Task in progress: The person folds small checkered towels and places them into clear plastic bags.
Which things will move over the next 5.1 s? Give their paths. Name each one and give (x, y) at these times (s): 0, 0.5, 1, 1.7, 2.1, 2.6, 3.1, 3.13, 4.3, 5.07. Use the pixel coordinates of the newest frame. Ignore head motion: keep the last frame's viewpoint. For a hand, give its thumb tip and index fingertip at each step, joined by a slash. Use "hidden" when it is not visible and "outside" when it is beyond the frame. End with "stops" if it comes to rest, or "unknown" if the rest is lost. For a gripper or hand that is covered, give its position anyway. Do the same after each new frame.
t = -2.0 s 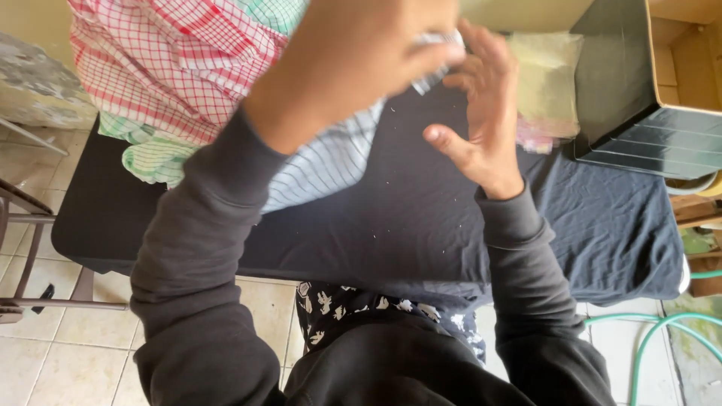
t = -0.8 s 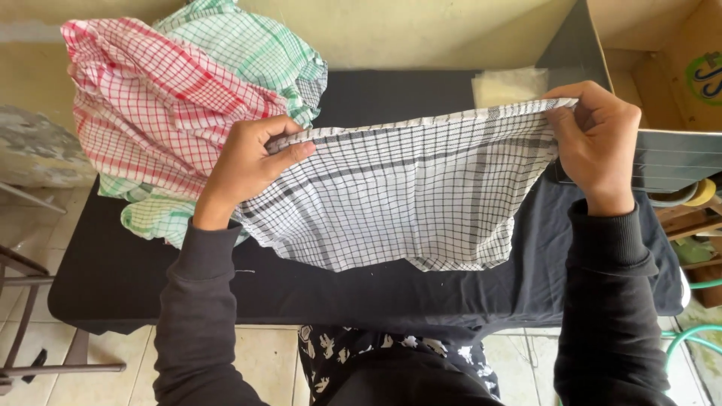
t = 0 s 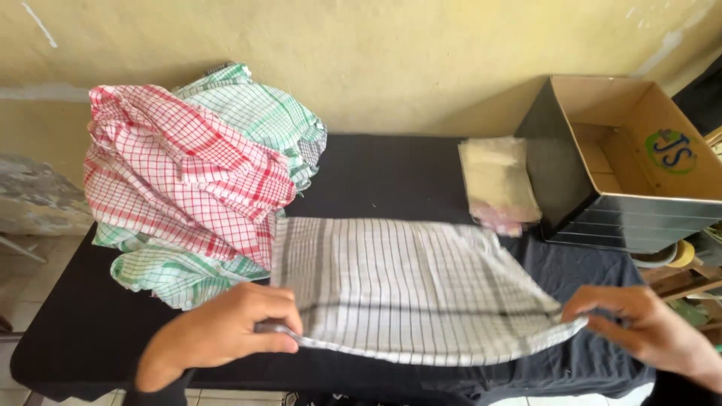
black-and-white checkered towel: (406, 293) (388, 273) (403, 308) (407, 317) (399, 287) (394, 266) (394, 277) (394, 279) (392, 283) (394, 256)
left hand: (295, 348)/(291, 343) (335, 218)/(327, 218) (339, 240)/(324, 254) (326, 276)/(325, 266) (318, 211)/(318, 201) (310, 166)/(316, 155) (370, 245)/(365, 226) (371, 249)/(363, 227) (321, 202)/(318, 189) (310, 162)/(313, 150)
right hand: (580, 321)/(561, 318) (474, 246)/(467, 235) (459, 248)/(462, 260) (467, 243)/(460, 239) (488, 208)/(481, 201) (477, 190)/(467, 173) (433, 248)/(432, 226) (433, 250)/(432, 227) (451, 199)/(444, 188) (469, 175)/(468, 169)

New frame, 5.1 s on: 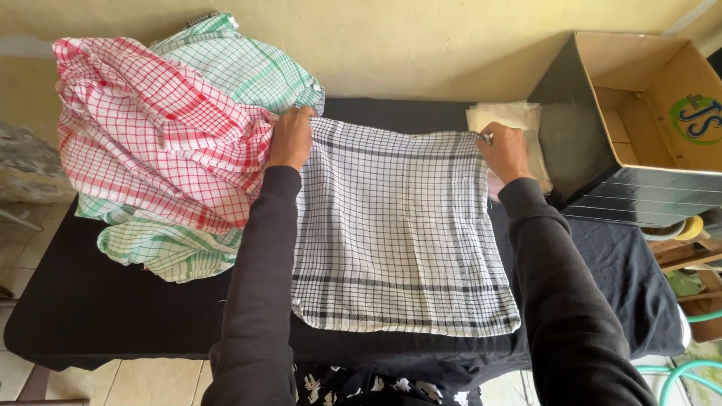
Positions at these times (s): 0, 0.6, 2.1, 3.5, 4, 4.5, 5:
black-and-white checkered towel: (398, 229) (399, 234) (396, 249) (400, 231) (397, 241) (397, 270) (397, 273)
left hand: (309, 129)/(312, 116) (322, 234)/(314, 217) (315, 172)/(297, 156) (308, 139)/(311, 121) (302, 172)/(307, 162) (297, 280)/(303, 278) (328, 215)/(325, 196)
right hand: (480, 143)/(480, 136) (462, 236)/(460, 209) (487, 201)/(499, 191) (486, 144)/(482, 135) (503, 180)/(500, 168) (515, 262)/(497, 258) (480, 220)/(473, 205)

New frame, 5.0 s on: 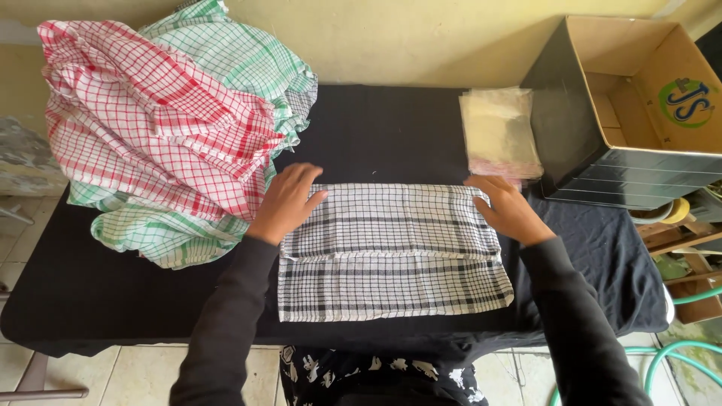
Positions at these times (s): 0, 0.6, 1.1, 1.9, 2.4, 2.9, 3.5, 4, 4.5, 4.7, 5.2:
black-and-white checkered towel: (391, 251) (392, 246) (392, 240) (391, 238) (393, 237) (390, 240) (391, 239) (391, 240) (394, 225) (393, 212) (389, 210)
left hand: (323, 195)/(319, 176) (300, 178)/(301, 170) (298, 173)/(291, 158) (298, 172)/(293, 156) (304, 211)/(303, 173) (354, 195)/(356, 179) (337, 200)/(323, 174) (294, 312)/(298, 288) (288, 257)/(289, 253) (299, 188)/(292, 189) (303, 188)/(299, 189)
right hand: (473, 200)/(466, 185) (467, 194)/(470, 183) (481, 192)/(490, 177) (487, 189)/(493, 170) (487, 214)/(496, 181) (433, 209)/(426, 190) (455, 206)/(461, 179) (505, 310)/(493, 290) (516, 257)/(511, 249) (497, 207)/(493, 194) (488, 208)/(484, 201)

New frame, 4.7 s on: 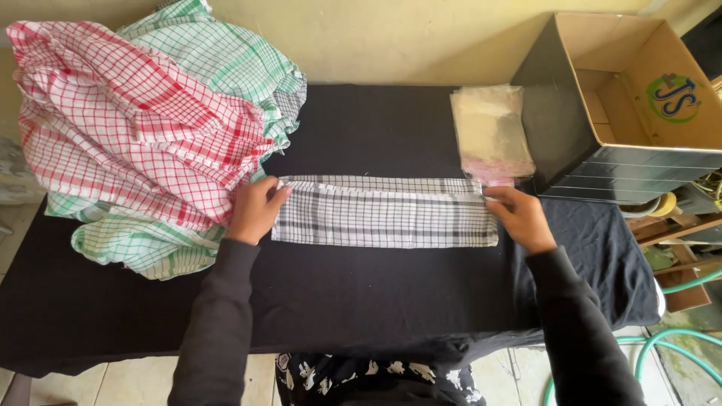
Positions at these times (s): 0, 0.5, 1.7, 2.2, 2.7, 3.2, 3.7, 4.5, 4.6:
left hand: (289, 190)/(281, 192) (293, 190)/(288, 191) (284, 171)/(282, 173) (282, 173)/(276, 173) (323, 178)/(322, 176) (324, 176)/(321, 176) (376, 202)/(374, 183) (319, 187)/(311, 164) (320, 188)/(307, 171)
right hand: (489, 204)/(484, 191) (479, 205)/(475, 198) (473, 179)/(475, 177) (471, 179)/(473, 177) (420, 182)/(420, 175) (416, 180)/(421, 178) (392, 204)/(392, 179) (424, 195)/(414, 183) (396, 194)/(383, 181)

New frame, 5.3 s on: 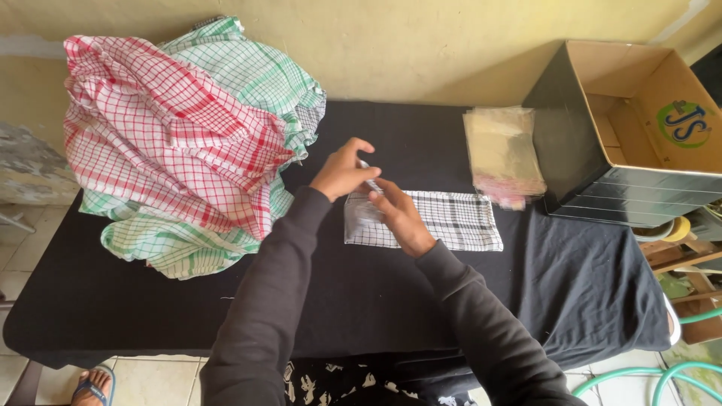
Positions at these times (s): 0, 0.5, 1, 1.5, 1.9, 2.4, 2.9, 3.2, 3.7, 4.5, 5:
black-and-white checkered towel: (415, 219) (431, 216) (431, 217) (429, 224) (433, 223) (437, 225) (435, 226) (435, 225) (433, 223) (433, 222) (426, 224)
left hand: (376, 173)/(370, 152) (410, 238)/(420, 202) (384, 241)/(391, 216) (385, 249)/(393, 227) (395, 249)/(402, 230) (433, 205)/(431, 192) (452, 199)/(449, 197) (453, 198)/(448, 196) (469, 198)/(464, 198) (428, 218)/(437, 195) (403, 215)/(395, 191)
right hand: (371, 190)/(370, 180) (437, 194)/(436, 192) (462, 196)/(471, 195) (461, 212)/(471, 207) (468, 211)/(478, 205) (464, 209)/(469, 197) (466, 214)/(472, 198) (472, 217)/(479, 200) (482, 249)/(486, 235) (442, 225)/(442, 201) (446, 228)/(456, 201)

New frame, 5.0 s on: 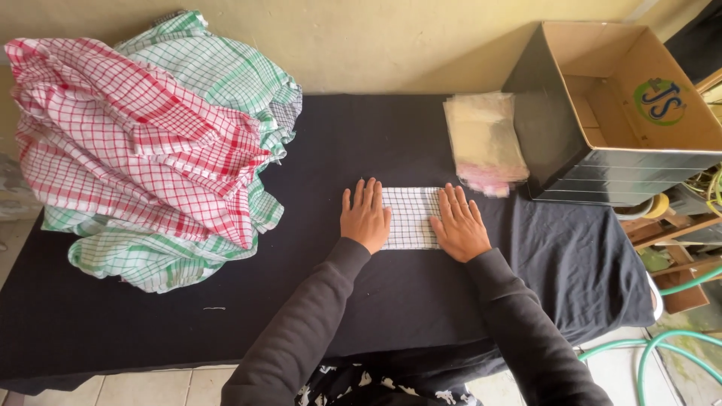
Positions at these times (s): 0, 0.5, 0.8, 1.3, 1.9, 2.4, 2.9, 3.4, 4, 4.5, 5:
black-and-white checkered towel: (412, 218) (418, 219) (420, 217) (442, 221) (445, 215) (442, 216) (443, 218) (448, 220) (436, 214) (386, 222) (386, 223)
left hand: (387, 211)/(378, 186) (386, 204)/(371, 193) (389, 194)/(377, 183) (436, 185)/(442, 174) (430, 244)/(438, 226) (452, 268)/(452, 234) (426, 230)/(419, 206) (438, 218)/(416, 183) (436, 205)/(422, 204) (376, 213)/(370, 184) (404, 236)/(404, 206)
right hand: (432, 221)/(440, 193) (404, 208)/(398, 184) (412, 192)/(405, 176) (434, 202)/(433, 192) (456, 216)/(473, 214) (435, 217)/(424, 197) (434, 204)/(433, 182) (433, 201)/(443, 190) (442, 178)/(438, 171) (474, 170)/(480, 149) (473, 167)/(479, 154)

